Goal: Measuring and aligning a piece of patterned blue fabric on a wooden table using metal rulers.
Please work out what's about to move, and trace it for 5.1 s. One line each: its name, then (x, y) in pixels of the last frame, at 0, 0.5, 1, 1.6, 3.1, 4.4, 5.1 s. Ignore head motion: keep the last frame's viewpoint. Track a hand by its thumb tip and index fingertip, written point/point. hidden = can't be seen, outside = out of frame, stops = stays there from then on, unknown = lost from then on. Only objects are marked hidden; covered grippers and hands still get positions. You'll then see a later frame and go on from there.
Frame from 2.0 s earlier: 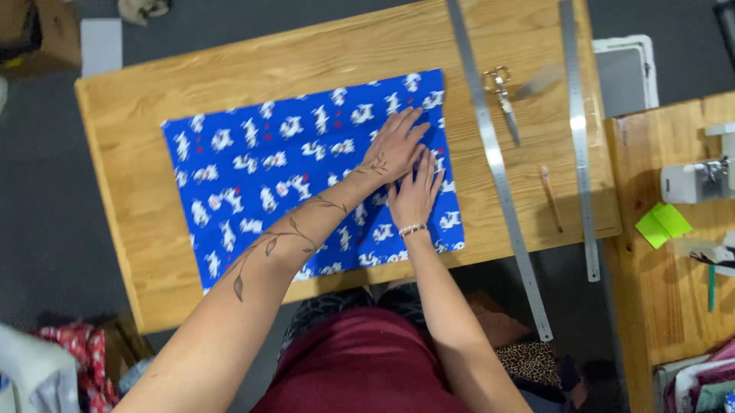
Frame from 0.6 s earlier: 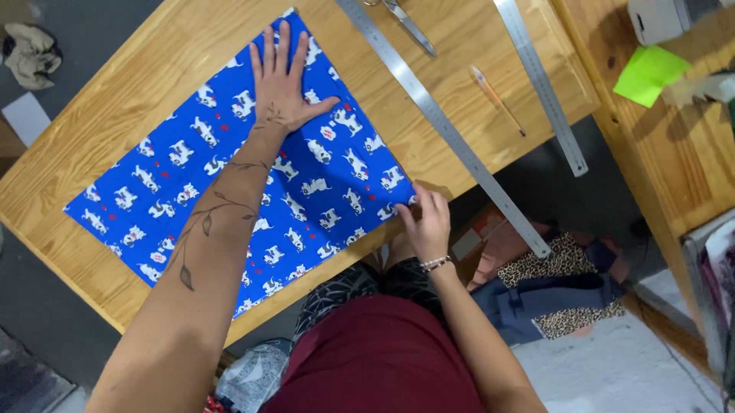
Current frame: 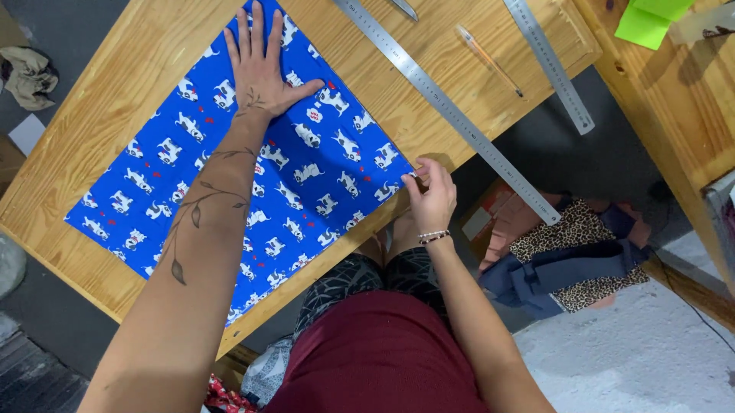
left hand: (327, 82)/(278, 12) (327, 98)/(281, 20) (399, 202)/(396, 165) (398, 202)/(396, 168) (397, 201)/(397, 178) (398, 210)/(400, 181) (398, 230)/(384, 182)
right hand: (404, 174)/(415, 164) (410, 175)/(412, 174) (412, 178)/(415, 173) (433, 177)/(430, 170) (415, 176)/(415, 172) (422, 178)/(423, 172) (379, 187)/(373, 174)

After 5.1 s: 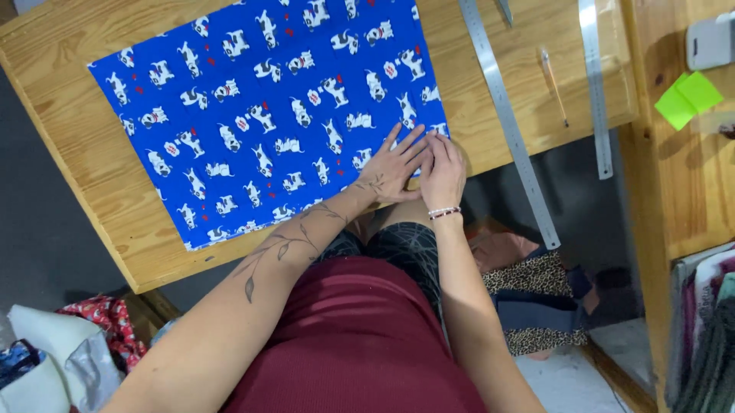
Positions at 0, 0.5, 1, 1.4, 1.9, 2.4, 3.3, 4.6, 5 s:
blue fabric with dog print: (273, 110) (277, 108) (247, 111) (244, 102) (250, 99) stops
long metal ruler: (494, 80) (490, 70) (457, 27) (456, 21) (456, 21) (463, 45) (414, 86) (406, 71) (409, 67)
left hand: (432, 195)/(435, 147) (424, 173)/(442, 141) (409, 117)/(414, 79) (409, 114)/(413, 75) (410, 111)/(414, 73) (412, 108)/(416, 70) (401, 96)/(395, 75) (371, 18)/outside outside
right hand: (428, 150)/(428, 136) (499, 153)/(530, 138) (489, 100)/(491, 96) (525, 81)/(539, 73) (490, 70)/(502, 60) (460, 65)/(468, 48) (439, 120)/(448, 122) (392, 112)/(406, 80) (416, 122)/(425, 98)

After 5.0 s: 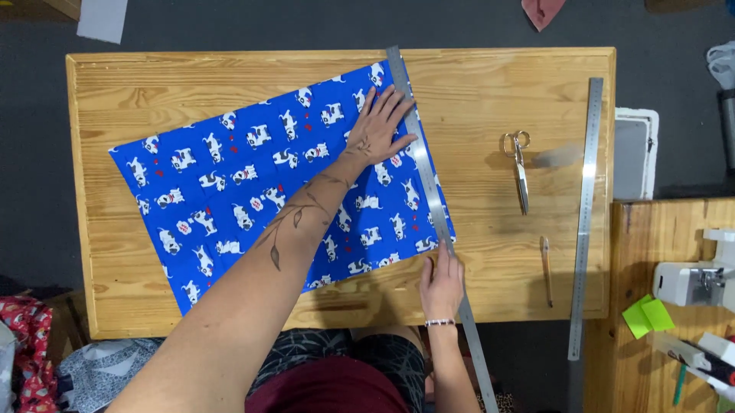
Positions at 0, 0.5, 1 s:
left hand: (420, 136)/(414, 101) (421, 146)/(402, 91) (422, 151)/(400, 89)

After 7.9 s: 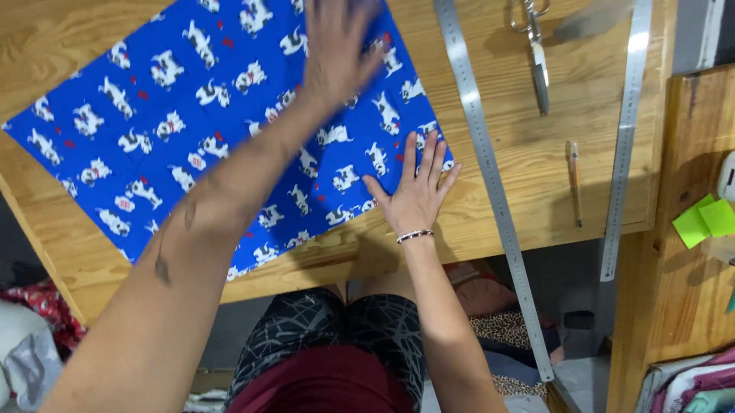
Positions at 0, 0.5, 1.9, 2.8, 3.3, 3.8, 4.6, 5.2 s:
blue fabric with dog print: (235, 120) (235, 120) (235, 120) (260, 132) (262, 124) (272, 121) (271, 121) (256, 121)
right hand: (364, 174)/(412, 130) (367, 179)/(414, 136) (371, 177)/(418, 136) (448, 134)/(463, 120) (452, 130)/(462, 118) (467, 121)/(471, 123) (471, 122)/(472, 122) (363, 187)/(388, 145)

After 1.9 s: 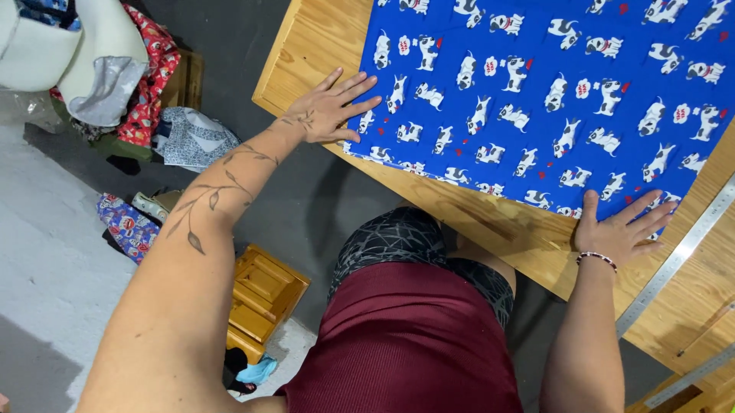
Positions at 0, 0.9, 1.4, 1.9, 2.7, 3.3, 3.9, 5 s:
blue fabric with dog print: (540, 80) (524, 83) (523, 78) (537, 83) (536, 83) (537, 70) stops
left hand: (360, 141)/(380, 98) (354, 141)/(359, 101) (344, 124)/(336, 102) (349, 128)/(344, 121) (351, 137)/(358, 95) (351, 138)/(362, 80) (365, 155)/(371, 93) (366, 133)/(405, 74)
right hand: (592, 192)/(659, 194) (642, 209)/(668, 210) (647, 209)/(667, 207) (668, 212)/(672, 217) (667, 216)/(672, 217) (583, 194)/(636, 181) (453, 169)/(456, 142) (358, 179)/(347, 150)

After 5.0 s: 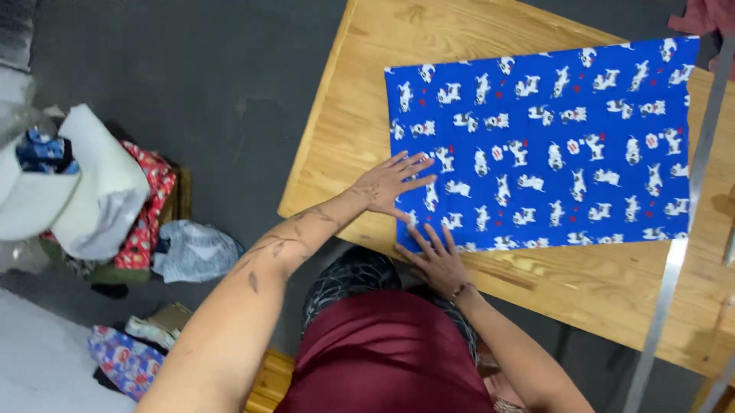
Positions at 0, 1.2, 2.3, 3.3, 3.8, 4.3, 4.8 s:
long metal ruler: (683, 224) (683, 224) (683, 224) (719, 244) (461, 223) (423, 228) (411, 235)
left hand: (411, 230)/(436, 177) (479, 146)/(504, 100) (408, 173)/(417, 95) (403, 170)/(412, 95) (412, 173)/(413, 94) (406, 174)/(404, 85) (410, 160)/(408, 90)
right hand: (407, 269)/(395, 247) (408, 270)/(394, 241) (440, 246)/(440, 228) (691, 262)/(692, 264) (460, 254)/(466, 236) (424, 271)/(430, 252) (414, 279)/(423, 261)

